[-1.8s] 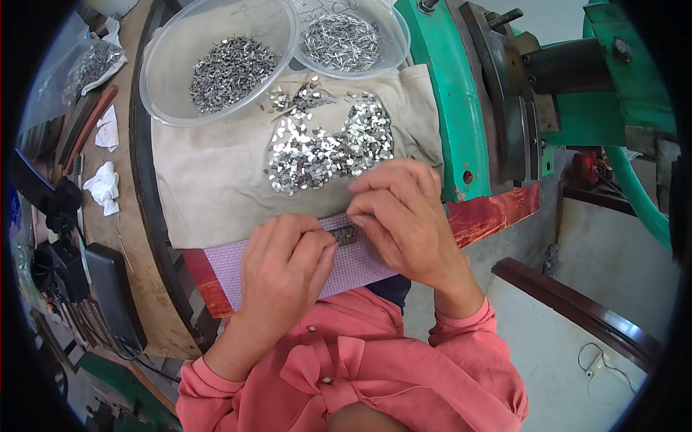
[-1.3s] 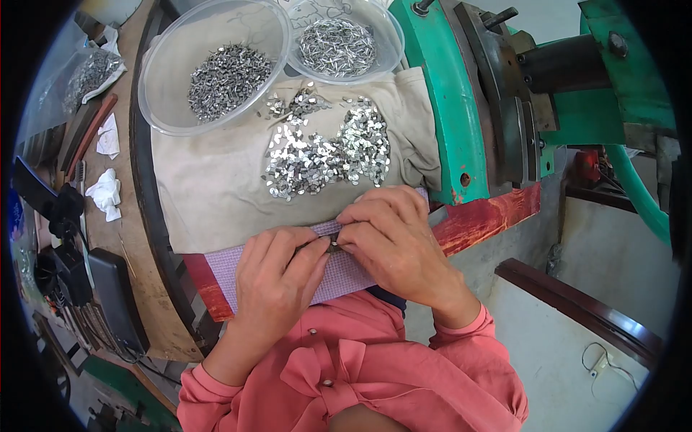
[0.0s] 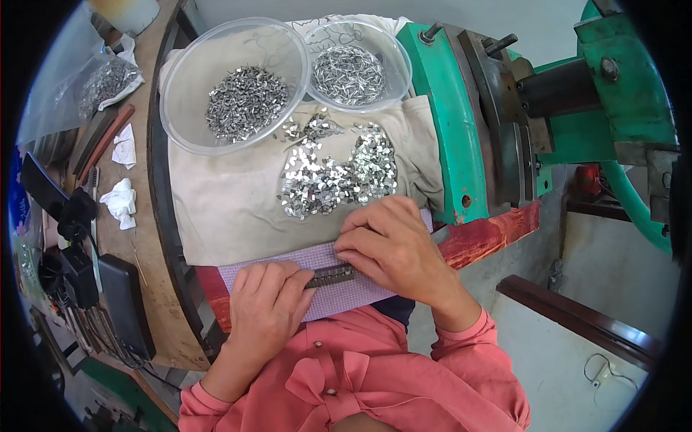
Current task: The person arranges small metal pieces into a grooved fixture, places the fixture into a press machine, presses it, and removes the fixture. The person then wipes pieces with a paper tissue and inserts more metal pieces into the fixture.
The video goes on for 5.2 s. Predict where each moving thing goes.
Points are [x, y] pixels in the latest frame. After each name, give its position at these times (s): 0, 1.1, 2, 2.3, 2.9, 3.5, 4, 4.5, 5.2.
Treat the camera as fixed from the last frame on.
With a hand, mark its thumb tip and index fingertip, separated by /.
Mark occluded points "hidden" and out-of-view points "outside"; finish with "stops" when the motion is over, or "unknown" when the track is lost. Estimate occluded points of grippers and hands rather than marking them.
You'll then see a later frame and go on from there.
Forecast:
grooved metal fixture: [314, 280] [310, 284] [312, 282] [311, 283] [316, 284] [311, 286] [310, 284] [324, 241] [330, 241]
left hand: [305, 294]/[305, 275] [299, 301]/[292, 281] [298, 297]/[295, 276] [296, 297]/[288, 278] [291, 293]/[285, 290] [289, 302]/[281, 283] [266, 303]/[264, 286] [275, 258]/[277, 238] [291, 252]/[287, 244]
right hand: [345, 257]/[348, 249] [338, 267]/[334, 253] [361, 248]/[365, 239] [348, 287]/[351, 277] [354, 287]/[353, 278] [347, 283]/[353, 278] [348, 287]/[350, 266] [362, 250]/[368, 228] [370, 250]/[369, 242]

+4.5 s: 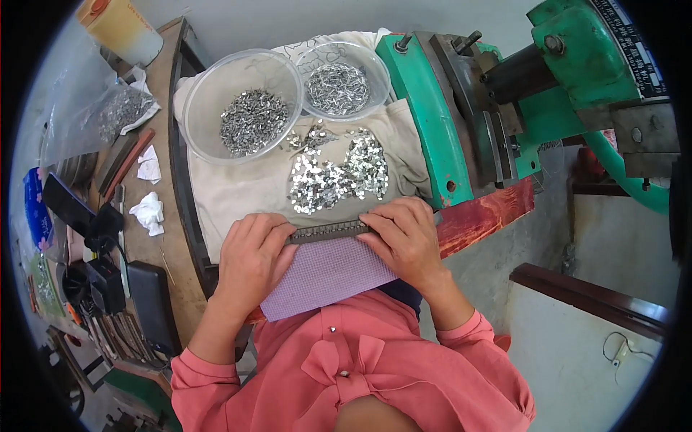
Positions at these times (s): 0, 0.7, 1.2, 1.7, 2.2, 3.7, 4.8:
left hand: [288, 250]/[288, 231] [301, 244]/[297, 236] [302, 247]/[300, 235] [301, 251]/[301, 233] [301, 251]/[298, 231] [281, 226]/[277, 211] [285, 232]/[282, 217]
right hand: [363, 238]/[365, 217] [369, 236]/[366, 229] [366, 231]/[364, 224] [365, 234]/[365, 227] [370, 231]/[371, 222] [345, 76]/[346, 72] [337, 80]/[336, 77]

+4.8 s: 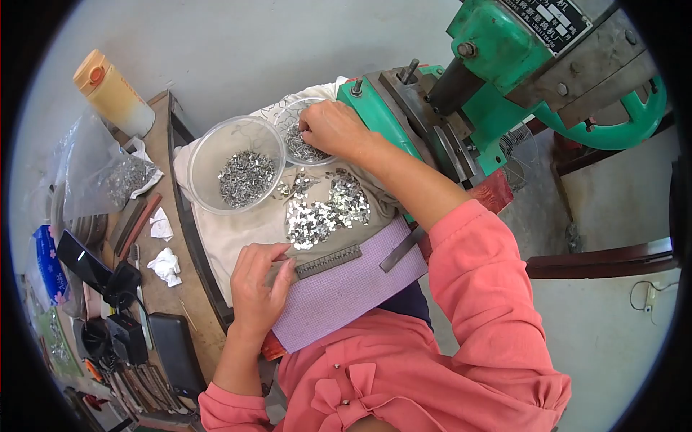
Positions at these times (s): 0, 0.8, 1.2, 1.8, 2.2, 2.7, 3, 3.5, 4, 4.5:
grooved metal fixture: [328, 261] [328, 261] [328, 261] [328, 261] [328, 261] [328, 261] [328, 261] [328, 261] [307, 274] [303, 275]
small bunch of metal pins: hidden hidden hidden hidden [311, 108] [336, 164] [333, 200] [329, 249] [293, 263] [280, 273]
left hand: [289, 264]/[285, 251] [295, 143]/[290, 124] [316, 123]/[314, 125] [307, 117]/[299, 112] [303, 113]/[302, 111] [305, 222]/[304, 206] [303, 282]/[296, 261] [285, 301]/[274, 283] [286, 294]/[278, 279] [287, 295]/[280, 279]
right hand: [309, 131]/[308, 129] [316, 121]/[314, 125] [327, 106]/[321, 106] [316, 106]/[307, 111] [311, 104]/[307, 111] [334, 161]/[332, 167] [343, 236]/[344, 232] [334, 248]/[335, 241] [299, 265]/[299, 258] [288, 277]/[289, 270]

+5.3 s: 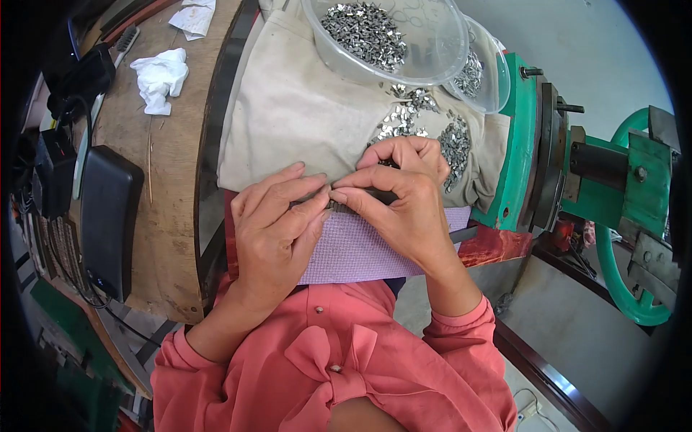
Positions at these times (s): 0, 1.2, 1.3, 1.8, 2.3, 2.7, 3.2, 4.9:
grooved metal fixture: [346, 205] [350, 206] [351, 206] [359, 206] [364, 206] stops
small bunch of metal pins: [331, 190] [350, 196] [356, 197] [358, 198] [373, 200] [377, 202] [382, 201] [376, 198]
right hand: [341, 200]/[344, 188] [357, 203]/[365, 191] [362, 205]/[368, 195] [364, 208]/[372, 196] [378, 210]/[386, 200] [382, 212]/[390, 202] stops

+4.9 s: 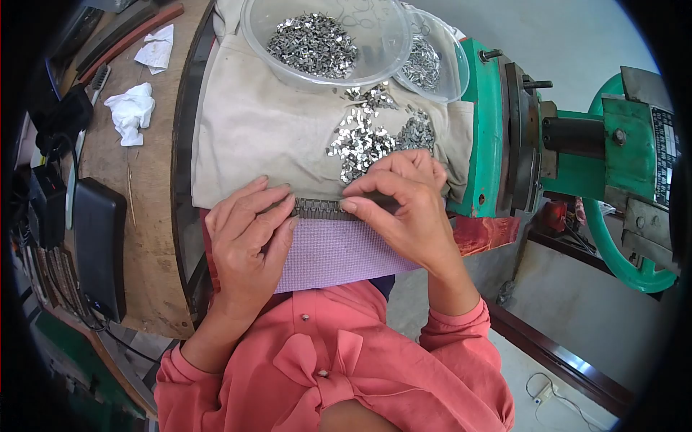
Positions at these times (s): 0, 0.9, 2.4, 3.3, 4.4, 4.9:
small bunch of metal pins: [341, 200] [344, 203] [341, 200] [361, 190] [354, 204] [367, 204]
right hand: [349, 208]/[354, 197] [350, 211]/[359, 199] [346, 209]/[353, 198] [360, 197]/[366, 191] [359, 212]/[365, 202] [370, 211]/[375, 202]

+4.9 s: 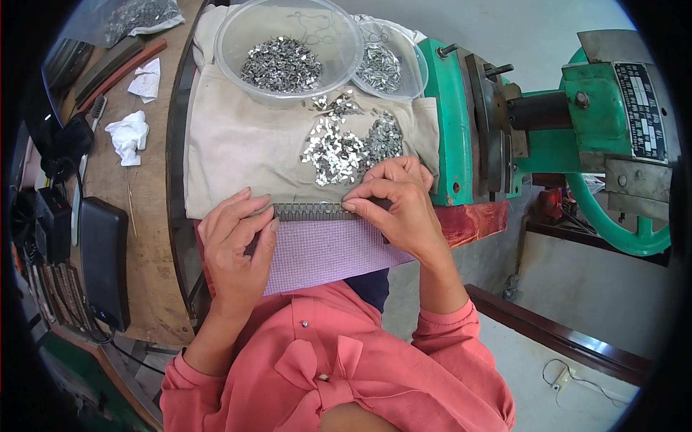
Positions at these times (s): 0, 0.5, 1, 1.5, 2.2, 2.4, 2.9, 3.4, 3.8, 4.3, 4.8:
left hand: [269, 226]/[268, 215] [268, 224]/[267, 215] [265, 224]/[265, 213] [262, 224]/[264, 212] [267, 228]/[268, 215] [268, 232]/[268, 213] [266, 230]/[265, 213] [286, 229]/[284, 208] [319, 222]/[321, 210] [322, 219]/[322, 210] [319, 226]/[318, 203]
right hand: [347, 210]/[350, 201] [346, 210]/[349, 202] [353, 198]/[356, 185] [350, 194]/[352, 185] [360, 191]/[364, 185] [370, 189]/[375, 183] [369, 189]/[374, 182] [369, 191]/[376, 184] [380, 198]/[385, 191] [366, 206]/[367, 200] [357, 207]/[358, 200]

